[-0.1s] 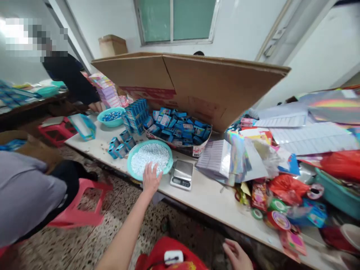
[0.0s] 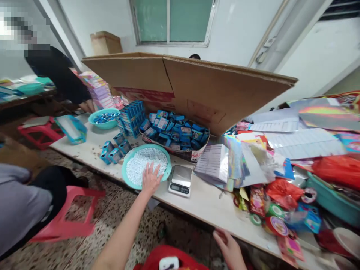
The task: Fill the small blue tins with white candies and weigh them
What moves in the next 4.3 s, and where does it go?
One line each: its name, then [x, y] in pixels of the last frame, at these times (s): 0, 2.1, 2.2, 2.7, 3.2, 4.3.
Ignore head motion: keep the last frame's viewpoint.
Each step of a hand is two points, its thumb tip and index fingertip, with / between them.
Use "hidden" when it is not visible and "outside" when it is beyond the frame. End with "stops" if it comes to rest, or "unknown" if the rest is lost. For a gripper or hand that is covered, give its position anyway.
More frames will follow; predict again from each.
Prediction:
small blue candy tin: hidden [146, 131] [144, 130] [145, 133] [156, 125] [156, 125]
large brown cardboard sheet: [186, 90] [186, 90] [186, 90] [186, 90] [190, 81] [197, 68]
left hand: [161, 175]/[159, 166] [146, 137]/[146, 140] [146, 136]/[146, 140] [146, 128]/[148, 120] [167, 54]/[160, 44] [183, 37]/[175, 34]
right hand: [217, 233]/[215, 231] [154, 153]/[159, 150] [153, 152]/[158, 149] [146, 161]/[152, 150] [220, 119]/[238, 120] unknown

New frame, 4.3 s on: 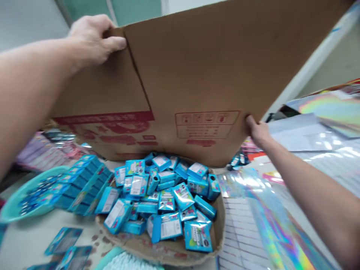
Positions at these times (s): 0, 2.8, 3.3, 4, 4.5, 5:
large brown cardboard sheet: [172, 90] [166, 99] [144, 158] stops
left hand: [126, 42]/[109, 40] [109, 31]/outside outside outside outside outside

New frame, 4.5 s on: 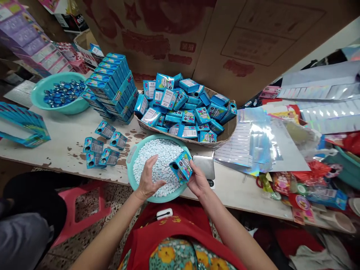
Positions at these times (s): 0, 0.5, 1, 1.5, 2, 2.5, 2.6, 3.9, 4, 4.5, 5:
small blue candy tin: [182, 167] [163, 174] [210, 184] [188, 172] [175, 171] [172, 171] [171, 172] [180, 173] stops
left hand: [166, 181]/[158, 158] [163, 166]/[160, 163] [176, 164]/[174, 155] [170, 151]/[169, 153] [165, 145]/[165, 150] [165, 148]/[166, 154] [165, 149]/[166, 157] [164, 232]/[167, 235] [162, 215]/[167, 214] [166, 214]/[179, 210] [165, 214]/[174, 213]
right hand: [191, 160]/[186, 160] [162, 197]/[173, 168] [207, 183]/[211, 176] [183, 177]/[188, 169] [171, 173]/[174, 165] [168, 174]/[171, 165] [168, 175]/[170, 167] [176, 176]/[181, 168] stops

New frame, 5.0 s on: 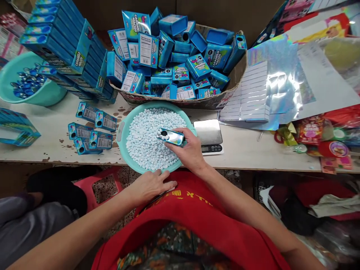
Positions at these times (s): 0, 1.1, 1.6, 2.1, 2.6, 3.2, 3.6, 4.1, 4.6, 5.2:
small blue candy tin: [171, 137] [171, 143] [170, 142] [171, 144] [172, 145] [173, 151] [167, 134] [170, 127] [171, 127] [171, 134]
left hand: [165, 186]/[176, 183] [146, 216]/[140, 219] [138, 222]/[145, 217] [138, 197]/[151, 188] [139, 198]/[152, 184] [137, 194]/[150, 177] unknown
right hand: [168, 143]/[172, 133] [163, 148]/[170, 135] [163, 149]/[171, 134] [163, 151]/[172, 136] [164, 152]/[172, 137] [164, 158]/[171, 143] [161, 139]/[167, 126] [166, 133]/[160, 125] [167, 132]/[171, 120] [166, 140]/[171, 130]

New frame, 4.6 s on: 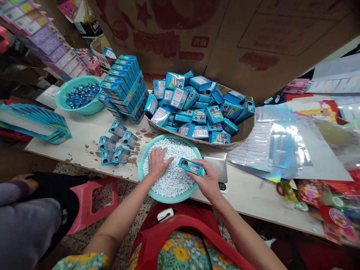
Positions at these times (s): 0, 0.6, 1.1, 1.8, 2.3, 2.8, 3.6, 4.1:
small blue candy tin: [192, 167] [189, 172] [180, 168] [183, 167] [181, 165] [189, 167] [227, 170] [224, 166]
handful of white candies: hidden [172, 162] [170, 159] [173, 159] [170, 157] [177, 164] [174, 156] [172, 153]
left hand: [172, 156]/[167, 147] [174, 149]/[172, 152] [171, 144]/[170, 149] [170, 139]/[170, 147] [168, 139]/[170, 147] [157, 144]/[174, 147] [186, 161]/[183, 151] [178, 151]/[176, 151]
right hand: [189, 172]/[193, 163] [185, 177]/[190, 169] [177, 172]/[180, 164] [179, 168]/[183, 161] [177, 168]/[180, 160] [184, 171]/[185, 162] [226, 172]/[231, 167] [247, 168]/[248, 165]

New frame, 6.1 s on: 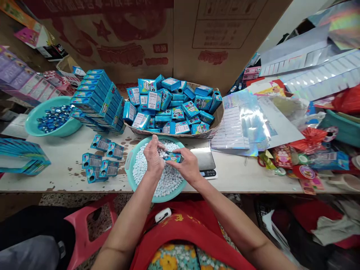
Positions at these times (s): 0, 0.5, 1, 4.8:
small blue candy tin: [172, 157] [176, 157] [197, 154] hidden
left hand: [154, 136]/[160, 148] [155, 131]/[159, 146] [158, 140]/[156, 139] unknown
right hand: [167, 161]/[172, 153] [169, 162]/[175, 153] [195, 155]/[199, 146] unknown

